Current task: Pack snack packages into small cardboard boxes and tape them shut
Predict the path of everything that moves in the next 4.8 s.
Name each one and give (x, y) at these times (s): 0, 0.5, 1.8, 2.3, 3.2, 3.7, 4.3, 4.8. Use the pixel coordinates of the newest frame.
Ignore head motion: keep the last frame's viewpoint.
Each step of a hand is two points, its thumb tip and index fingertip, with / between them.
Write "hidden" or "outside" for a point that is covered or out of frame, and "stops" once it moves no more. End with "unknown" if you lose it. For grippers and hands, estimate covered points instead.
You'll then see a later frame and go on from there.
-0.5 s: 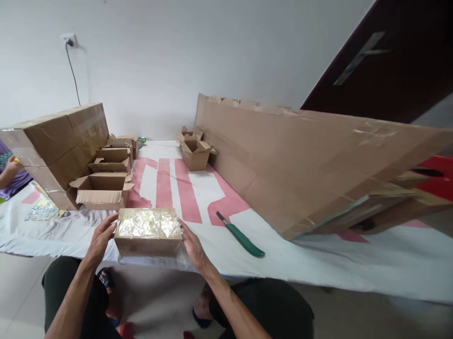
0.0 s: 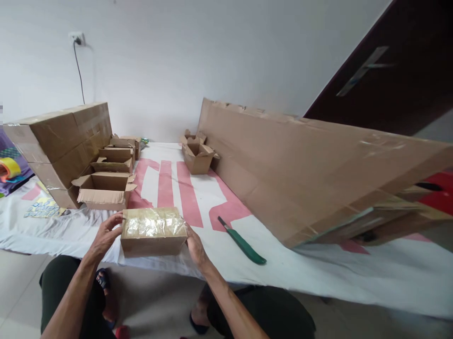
green utility knife: (243, 243) (243, 243) (176, 216) (145, 215) (136, 210) (133, 208) (141, 207) (145, 211)

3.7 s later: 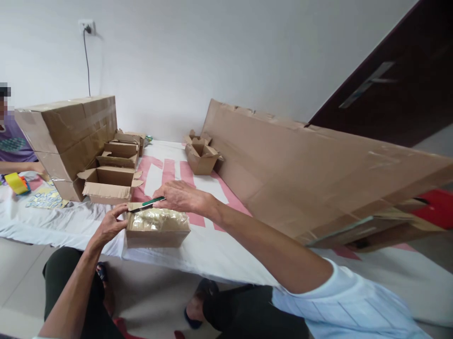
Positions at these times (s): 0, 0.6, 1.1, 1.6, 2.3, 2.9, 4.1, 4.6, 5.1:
small cardboard box with taped flaps: (157, 226) (159, 225) (160, 227) (167, 228) (171, 229) (172, 228) (171, 225) (172, 225) (170, 221)
green utility knife: (150, 202) (156, 202) (161, 206) (192, 206) (193, 213) (216, 209) (221, 230) (245, 244) (245, 244)
left hand: (134, 221)/(136, 212) (133, 220)/(136, 212) (134, 221)/(138, 211) (138, 220)/(141, 210) (140, 221)/(145, 212) (144, 222)/(147, 212) (146, 223)/(146, 208) (144, 227)/(140, 201) (143, 236)/(139, 197)
right hand: (156, 204)/(162, 209) (152, 206)/(159, 205) (160, 208)/(167, 207) (184, 207)/(189, 209) (183, 211)/(187, 213) (210, 209)/(211, 213) (218, 235)/(215, 225) (196, 218)/(189, 209) (182, 239)/(186, 199)

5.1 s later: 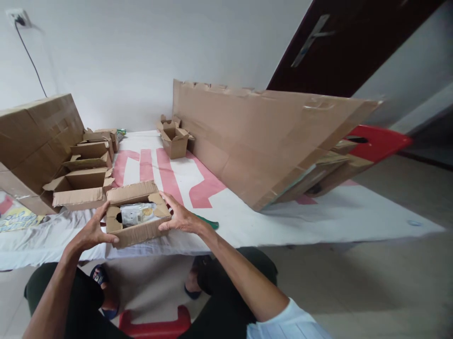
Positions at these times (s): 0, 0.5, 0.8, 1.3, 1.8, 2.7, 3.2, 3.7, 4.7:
small cardboard box with taped flaps: (138, 218) (134, 223) (135, 227) (136, 226) (138, 224) (137, 230) stops
Super Meal snack package: (139, 215) (139, 215) (139, 215) (139, 215) (139, 215) (135, 195) (120, 191) (134, 198) (129, 200)
left hand: (119, 237)/(112, 199) (116, 245)/(111, 203) (116, 244)/(111, 206) (116, 247)/(116, 211) (121, 249)/(121, 228) (119, 234)/(114, 220) (112, 200)/(104, 191) (126, 215)/(116, 212) (112, 200)/(103, 188)
right hand: (157, 230)/(157, 190) (156, 240)/(149, 198) (156, 238)/(147, 201) (152, 217)/(156, 219) (148, 220)/(145, 213) (146, 182)/(148, 186) (141, 180)/(140, 178) unknown

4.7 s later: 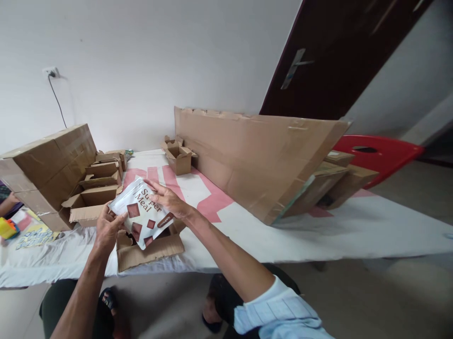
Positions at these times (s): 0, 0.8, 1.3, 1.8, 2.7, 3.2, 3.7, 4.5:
Super Meal snack package: (142, 213) (132, 175) (134, 172) (133, 150) (140, 179) (159, 182) (185, 188) (184, 198)
left hand: (128, 212)/(119, 202) (121, 192)/(120, 190) (129, 183)/(125, 183) (126, 166)/(122, 162) (134, 193)/(130, 189) (121, 211)/(120, 209) (107, 224)/(100, 223) (85, 213)/(85, 213)
right hand: (146, 198)/(141, 180) (147, 180)/(149, 181) (146, 173)/(149, 176) (150, 155)/(148, 153) (151, 184)/(155, 185) (165, 192)/(165, 190) (187, 198)/(187, 199) (186, 209)/(185, 209)

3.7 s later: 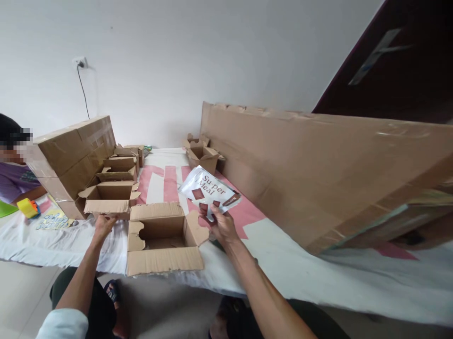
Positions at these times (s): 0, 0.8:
Super Meal snack package: (210, 192) (206, 203)
left hand: (120, 217)/(112, 215) (99, 203)/(99, 203)
right hand: (210, 204)/(209, 204) (207, 215)/(205, 215)

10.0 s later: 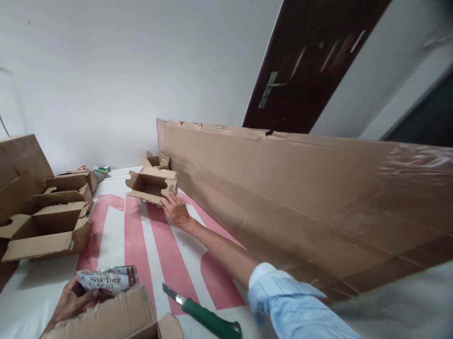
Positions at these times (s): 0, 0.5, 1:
small open cardboard box: (152, 186) (149, 189) (76, 161)
right hand: (165, 204)/(160, 202) (166, 188)/(162, 187) (91, 159)/(91, 150)

